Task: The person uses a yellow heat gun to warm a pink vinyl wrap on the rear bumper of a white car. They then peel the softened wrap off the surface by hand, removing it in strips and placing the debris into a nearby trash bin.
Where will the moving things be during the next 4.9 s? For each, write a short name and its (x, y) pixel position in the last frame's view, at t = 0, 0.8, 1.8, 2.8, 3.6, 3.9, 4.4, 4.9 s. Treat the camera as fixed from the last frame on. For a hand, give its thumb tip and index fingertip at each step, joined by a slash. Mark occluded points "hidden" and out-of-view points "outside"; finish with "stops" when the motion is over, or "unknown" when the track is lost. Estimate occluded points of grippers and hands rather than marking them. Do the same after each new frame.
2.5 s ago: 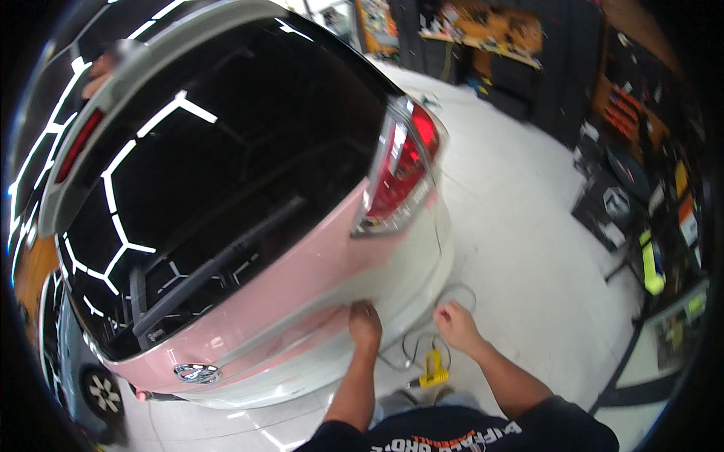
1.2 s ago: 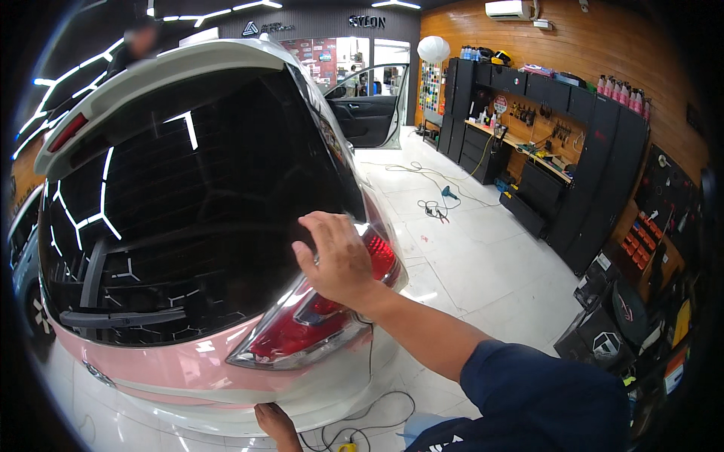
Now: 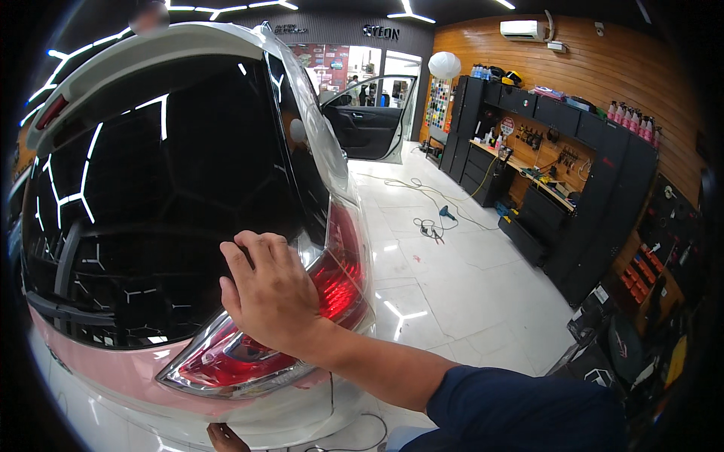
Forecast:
left hand: (225, 427)/(223, 425) (229, 417)/(223, 413) (229, 426)/(219, 417) (234, 414)/(225, 406) (232, 415)/(222, 408) stops
right hand: (229, 281)/(230, 244) (256, 240)/(262, 207) (246, 268)/(247, 243) (279, 225)/(284, 205) (287, 196)/(284, 184) (290, 196)/(287, 182) (293, 191)/(292, 177) (292, 192)/(291, 177)

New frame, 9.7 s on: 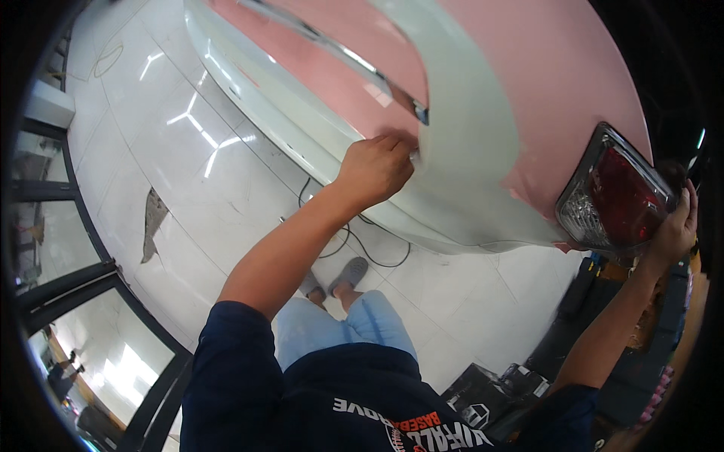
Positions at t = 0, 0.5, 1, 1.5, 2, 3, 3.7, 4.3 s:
pink vinyl wrap strip: (337, 88) (337, 88) (337, 88) (337, 88) (342, 68) (278, 82) (176, 75) (133, 53)
left hand: (404, 161)/(402, 154) (389, 162)/(384, 161) (358, 195)/(352, 197) (244, 148)/(249, 147) (383, 147)/(414, 167) (383, 97)/(400, 110) (171, 48)/(187, 57) (153, 43)/(156, 45)
right hand: (686, 193)/(685, 180) (468, 251)/(474, 235) (406, 166)/(410, 175) (391, 155)/(392, 164) (386, 149)/(409, 155) (360, 120)/(376, 127) (181, 96)/(189, 90) (116, 90)/(113, 86)

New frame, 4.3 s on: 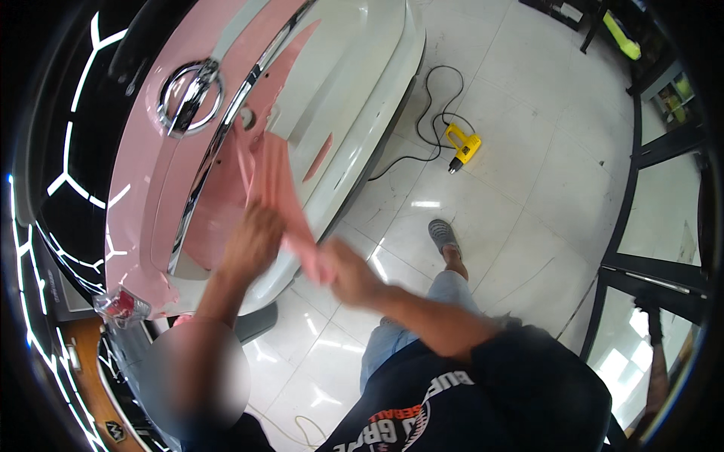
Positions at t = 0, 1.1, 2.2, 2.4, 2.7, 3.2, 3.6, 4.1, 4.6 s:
pink vinyl wrap strip: (283, 203) (292, 394) (182, 356) (153, 349) (180, 324) hidden hidden hidden hidden
left hand: (277, 228)/(281, 221) (308, 399)/(317, 402) (162, 365)/(161, 364) (138, 355)/(133, 355) (180, 342)/(170, 339) (230, 330)/(229, 324) (290, 380)/(292, 377) (347, 362)/(351, 363) (361, 358)/(362, 356)
right hand: (325, 263)/(319, 261) (213, 234)/(217, 238) (293, 328)/(294, 317) (321, 325)/(325, 315) (375, 330)/(387, 327) (306, 123)/(315, 114) (306, 43)/(310, 36) (342, 35)/(353, 26) (332, 44)/(346, 28)

